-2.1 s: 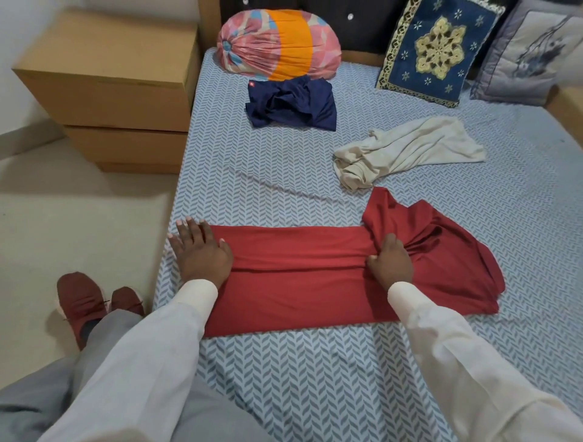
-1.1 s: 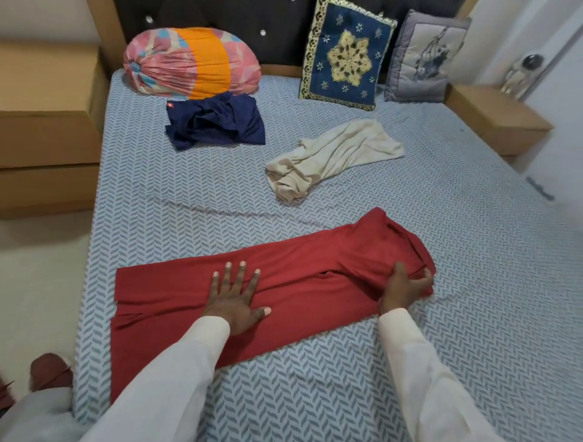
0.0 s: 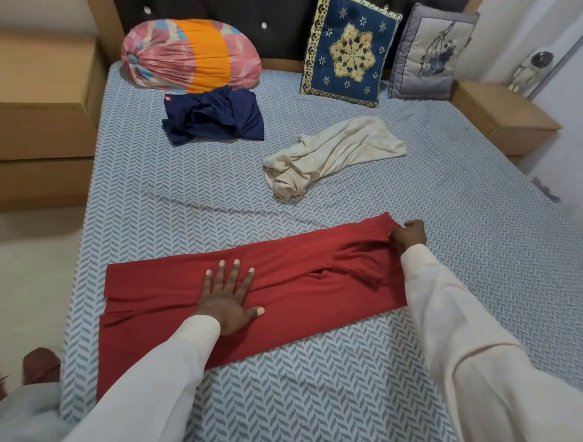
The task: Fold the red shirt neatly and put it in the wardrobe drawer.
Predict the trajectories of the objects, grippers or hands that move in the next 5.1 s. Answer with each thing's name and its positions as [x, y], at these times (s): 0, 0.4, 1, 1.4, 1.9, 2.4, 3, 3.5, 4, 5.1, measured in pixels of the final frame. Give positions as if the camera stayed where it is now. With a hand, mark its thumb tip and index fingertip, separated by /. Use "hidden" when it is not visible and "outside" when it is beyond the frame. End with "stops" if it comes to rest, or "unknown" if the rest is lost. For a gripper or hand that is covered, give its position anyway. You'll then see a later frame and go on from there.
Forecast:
red polo shirt: [271, 292] [273, 290] [271, 291] [274, 288] [286, 297] [292, 301] [289, 303] [310, 296] [314, 285] [306, 293]
left hand: [262, 306]/[251, 268] [263, 307]/[251, 268] [264, 305]/[252, 267] [260, 307]/[243, 267] [172, 329]/[134, 302] [129, 372]/[106, 369] [118, 379]/[125, 364] [189, 369]/[192, 349] [199, 362]/[194, 326] [183, 354]/[153, 337]
right hand: [391, 234]/[400, 226] [344, 237]/[344, 233] [362, 237]/[372, 235] [381, 271]/[388, 267] [376, 281]/[383, 270] [188, 305]/[199, 297] [96, 316]/[123, 273] [191, 285]/[199, 284] [175, 280]/[179, 261] [185, 299]/[195, 286]

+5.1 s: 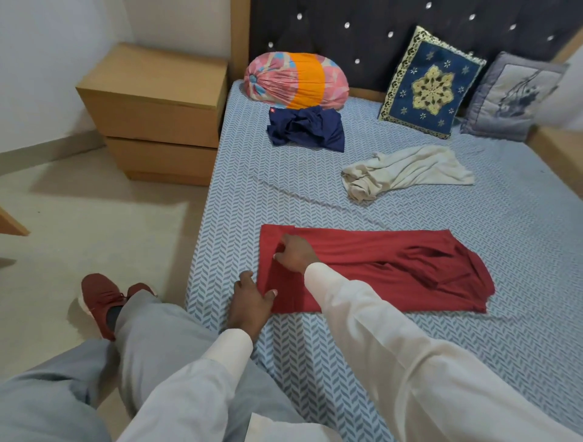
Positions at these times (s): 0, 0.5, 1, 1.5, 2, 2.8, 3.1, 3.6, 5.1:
red polo shirt: [375, 269] [373, 269] [316, 263] [321, 268] [333, 274] [348, 276] [349, 277] [344, 280] [275, 278]
left hand: [274, 291]/[253, 275] [266, 293]/[261, 298] [160, 267]/[158, 270] [232, 301]/[243, 285] [274, 315]/[268, 273] [290, 310]/[292, 285] [307, 300]/[294, 276] [292, 299]/[288, 297] [226, 279]/[220, 262]
right hand: [277, 255]/[284, 248] [254, 263]/[274, 252] [185, 227]/[189, 198] [244, 254]/[250, 220] [355, 269]/[346, 241] [388, 281]/[387, 250] [393, 289]/[394, 261] [337, 251]/[343, 237] [254, 236]/[255, 232]

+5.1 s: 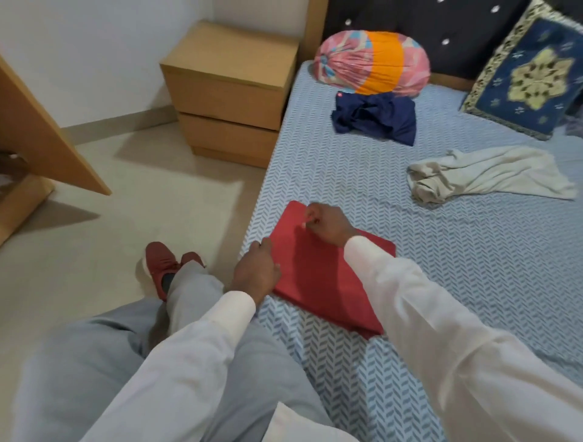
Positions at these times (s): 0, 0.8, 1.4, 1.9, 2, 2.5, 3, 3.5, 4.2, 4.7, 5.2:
red polo shirt: [323, 272] [326, 262] [327, 266] [327, 266] [328, 267] [332, 271] [327, 265] [326, 265] [332, 265] [330, 264] [336, 262]
left hand: [276, 264]/[271, 247] [373, 275]/[368, 244] [357, 264]/[342, 249] [356, 254]/[338, 234] [357, 249]/[340, 229] [351, 246]/[335, 229] [377, 239]/[353, 222] [362, 289]/[370, 265] [391, 329]/[380, 310] [382, 331]/[377, 311] [364, 311]/[368, 287]
right hand: [307, 225]/[308, 222] [389, 253]/[397, 247] [415, 253]/[416, 245] [388, 259]/[381, 253] [385, 267]/[377, 251] [385, 266]/[378, 261] [397, 277]/[388, 279] [391, 258]/[400, 254] [395, 252]/[388, 249] [402, 260]/[389, 253] [410, 246]/[404, 241]

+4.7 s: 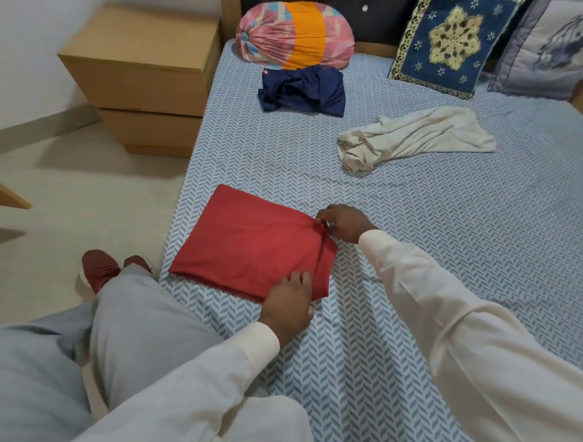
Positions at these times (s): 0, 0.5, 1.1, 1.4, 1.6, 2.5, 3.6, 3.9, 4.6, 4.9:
red polo shirt: [257, 244] [256, 241] [278, 269] [281, 253] [280, 260] [276, 270] [280, 264] stops
left hand: [310, 301]/[304, 282] [285, 284]/[287, 261] [199, 230]/[205, 177] [236, 194]/[220, 160] [236, 265]/[216, 265] [232, 260]/[234, 252] [276, 214]/[277, 195] [273, 226]/[275, 215] [237, 197]/[237, 199] [242, 193]/[236, 196]
right hand: [331, 230]/[319, 225] [331, 214]/[324, 211] [369, 213]/[381, 218] [340, 192]/[350, 191] [314, 269]/[333, 271] [290, 242]/[304, 226] [300, 197]/[316, 200] [307, 191]/[306, 192] [323, 208]/[324, 209] [321, 204]/[327, 200]

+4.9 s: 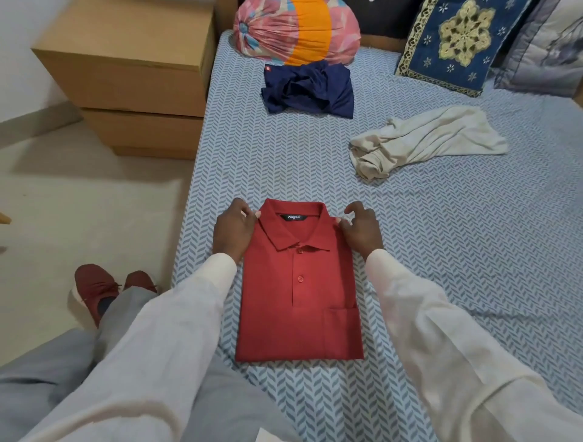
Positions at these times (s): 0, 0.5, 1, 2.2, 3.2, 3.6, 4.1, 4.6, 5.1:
red polo shirt: [300, 284] [300, 285] [299, 291] [300, 284] [65, 243] hidden hidden hidden hidden
left hand: [257, 212]/[250, 215] [290, 307]/[289, 274] [258, 331]/[235, 327] [275, 289]/[270, 239] outside/[5, 149] unknown
right hand: [340, 220]/[345, 215] [348, 294]/[361, 305] [346, 313]/[355, 327] [330, 292]/[333, 251] [124, 257]/[154, 180] outside unknown

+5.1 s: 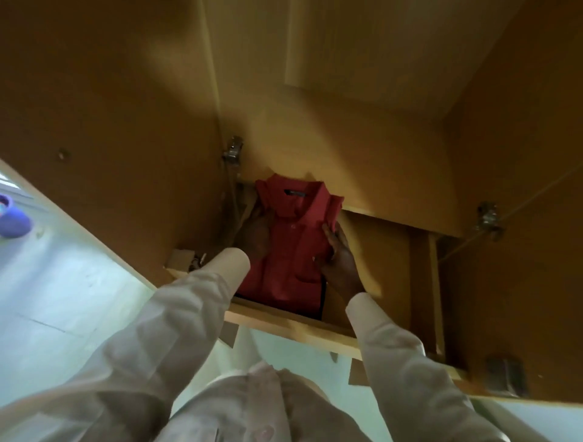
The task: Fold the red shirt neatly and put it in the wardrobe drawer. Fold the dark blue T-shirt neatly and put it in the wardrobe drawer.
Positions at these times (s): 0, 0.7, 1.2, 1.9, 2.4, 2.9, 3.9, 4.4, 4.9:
left hand: [282, 228]/[279, 211] [272, 222]/[266, 223] [277, 274]/[277, 244] [278, 286]/[281, 256] [309, 313]/[316, 307] outside outside outside outside
right hand: [316, 257]/[323, 223] [314, 268]/[321, 237] [300, 275]/[315, 246] [304, 240]/[312, 213] [348, 342]/[351, 328] outside outside outside outside

